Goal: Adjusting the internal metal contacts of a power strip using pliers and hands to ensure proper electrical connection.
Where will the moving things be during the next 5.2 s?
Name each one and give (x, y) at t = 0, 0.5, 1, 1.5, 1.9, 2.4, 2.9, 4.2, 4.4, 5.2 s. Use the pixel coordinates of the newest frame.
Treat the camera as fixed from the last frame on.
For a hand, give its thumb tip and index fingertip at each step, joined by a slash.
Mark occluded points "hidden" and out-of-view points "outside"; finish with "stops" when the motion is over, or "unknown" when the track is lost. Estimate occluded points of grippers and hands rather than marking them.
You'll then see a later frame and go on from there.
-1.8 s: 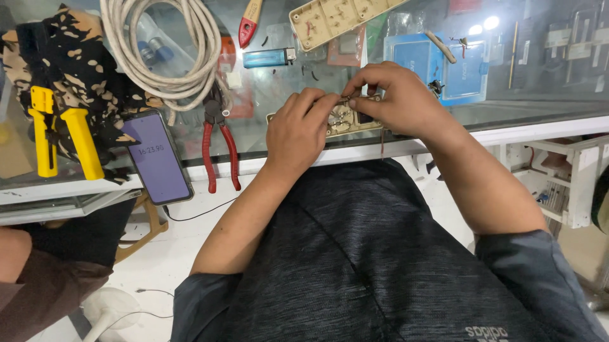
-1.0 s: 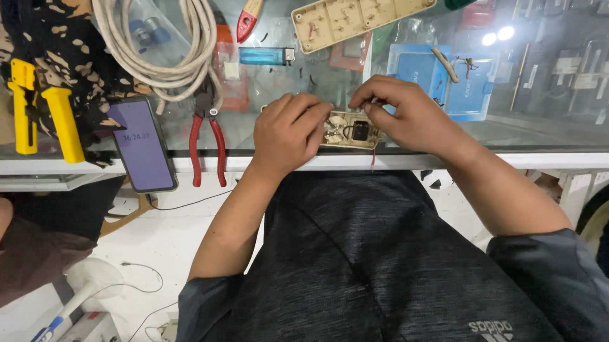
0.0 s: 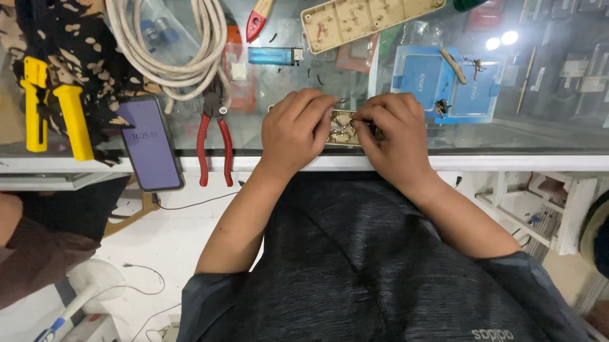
left hand: (329, 106)/(337, 101) (345, 128)/(349, 116) (346, 122)/(349, 116) (353, 118)/(354, 114) (351, 125)/(358, 119) (354, 131)/(362, 123) (330, 128)/(341, 120) (336, 121)/(344, 123) stops
right hand: (359, 117)/(355, 118) (359, 119)/(354, 116) (359, 125)/(353, 115) (359, 144)/(362, 119) (362, 140)/(364, 117) (360, 139)/(362, 119) (359, 139)/(362, 113) (361, 127)/(355, 123) (359, 125)/(355, 124) (357, 133)/(351, 123)

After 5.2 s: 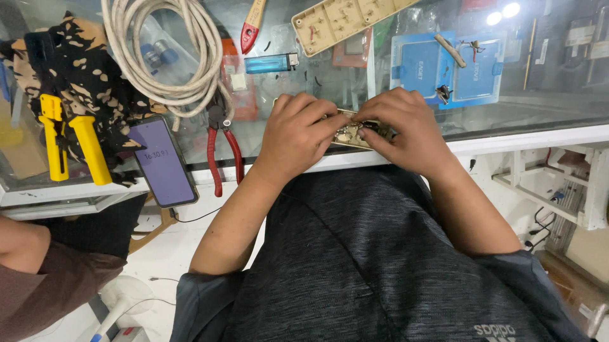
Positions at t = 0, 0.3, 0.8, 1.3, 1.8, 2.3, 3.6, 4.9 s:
right hand: (360, 129)/(353, 120) (366, 124)/(354, 123) (362, 123)/(357, 123) (361, 123)/(357, 123) (358, 122)/(355, 127) (362, 122)/(359, 126) (364, 126)/(360, 125) (366, 143)/(358, 124)

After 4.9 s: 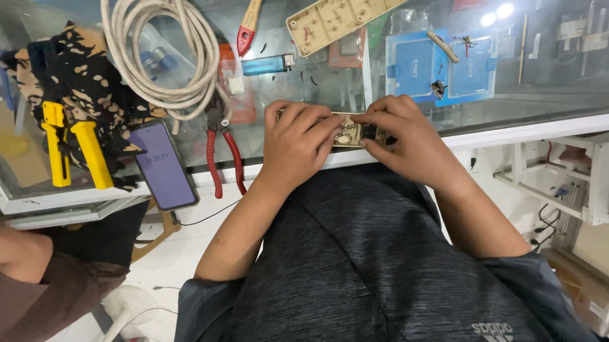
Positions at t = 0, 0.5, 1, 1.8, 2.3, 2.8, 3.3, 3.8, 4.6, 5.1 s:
left hand: (338, 126)/(343, 120) (352, 125)/(348, 124) (346, 128)/(341, 123) (353, 124)/(345, 122) (348, 122)/(342, 130) (351, 122)/(349, 126) stops
right hand: (363, 140)/(355, 122) (363, 128)/(357, 121) (364, 125)/(362, 121) (362, 127)/(362, 123) (362, 127)/(361, 123) (362, 126)/(360, 120) (363, 126)/(365, 114) (365, 124)/(362, 123) stops

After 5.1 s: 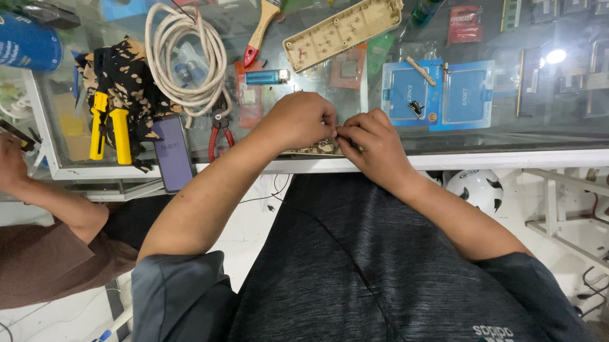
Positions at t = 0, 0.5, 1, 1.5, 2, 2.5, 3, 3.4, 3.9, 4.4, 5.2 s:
red-handled pliers: (220, 127) (220, 127) (220, 127) (220, 127) (220, 127) (220, 127) (220, 127) (220, 127) (220, 127) (215, 134) (313, 168)
thin copper contact strip: hidden hidden hidden hidden hidden hidden hidden (318, 134) (305, 136) stops
left hand: (330, 130)/(330, 132) (330, 133)/(328, 134) (330, 132)/(328, 134) (331, 134)/(330, 134) (332, 141)/(332, 137) (329, 138)/(328, 137) (330, 136)/(329, 138) (323, 128)/(324, 126) (244, 169)/(203, 144) (225, 173)/(198, 143) (317, 197)/(306, 165)
right hand: (340, 135)/(336, 130) (340, 135)/(336, 130) (342, 136)/(336, 130) (340, 136)/(335, 132) (341, 135)/(335, 133) (341, 135)/(334, 133) (343, 135)/(335, 132) (343, 135)/(337, 133) (338, 137)/(331, 130) (333, 158)/(330, 133) (330, 161)/(333, 136)

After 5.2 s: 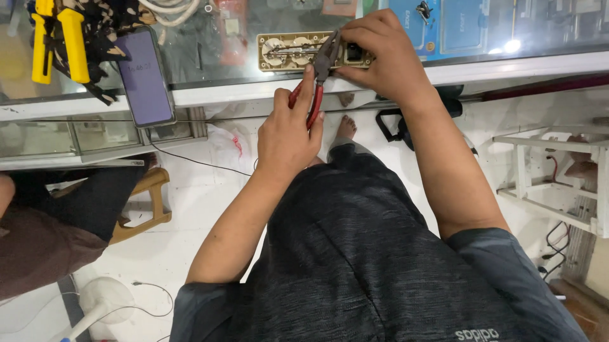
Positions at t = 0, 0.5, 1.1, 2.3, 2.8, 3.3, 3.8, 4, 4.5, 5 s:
open beige power strip base with switch: (314, 51) (315, 51) (316, 49) (307, 43) (308, 44) (312, 38) (313, 31) (312, 32) (311, 26) (310, 21)
red-handled pliers: (317, 79) (322, 81) (321, 78) (286, 64) (296, 58) (305, 34) (292, 37) (240, 43) (229, 28) (233, 24)
thin copper contact strip: (304, 47) (304, 47) (304, 47) (304, 47) (307, 39) (313, 33) (310, 31) (303, 33) (298, 28) (298, 28)
left hand: (321, 115)/(310, 70) (329, 117)/(316, 72) (328, 115)/(313, 69) (287, 109)/(285, 65) (305, 88)/(289, 55) (316, 63)/(293, 36) (310, 65)/(280, 42) (263, 69)/(227, 47) (247, 45)/(208, 23) (247, 43)/(218, 18)
right hand: (334, 73)/(340, 37) (339, 72)/(342, 37) (336, 68)/(341, 35) (336, 39)/(332, 28) (338, 37)/(331, 36) (339, 28)/(332, 31) (341, 25)/(335, 28) (340, 22)/(336, 25) (349, 61)/(326, 10) (353, 51)/(331, 2)

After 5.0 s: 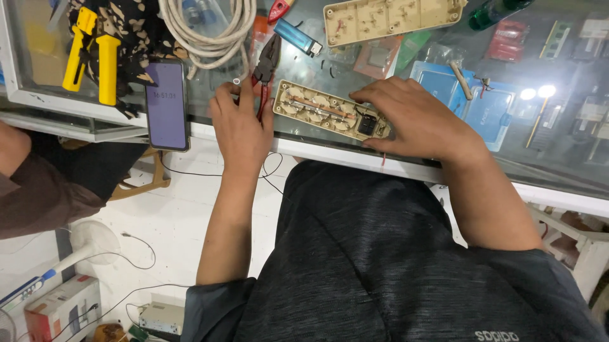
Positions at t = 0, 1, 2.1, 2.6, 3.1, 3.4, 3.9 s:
thin copper contact strip: (320, 106) (341, 97) (351, 104) (341, 95) (366, 103) hidden hidden
left hand: (270, 101)/(247, 77) (333, 110)/(343, 99) (356, 110)/(353, 106) (350, 106)/(352, 107) (378, 110)/(384, 100) (452, 136)/(474, 113) (456, 136)/(469, 134)
right hand: (364, 145)/(355, 99) (362, 103)/(361, 106) (359, 144)/(367, 102) (361, 138)/(363, 102) (479, 74)/(444, 148) (478, 108)/(449, 182) (467, 114)/(445, 182)

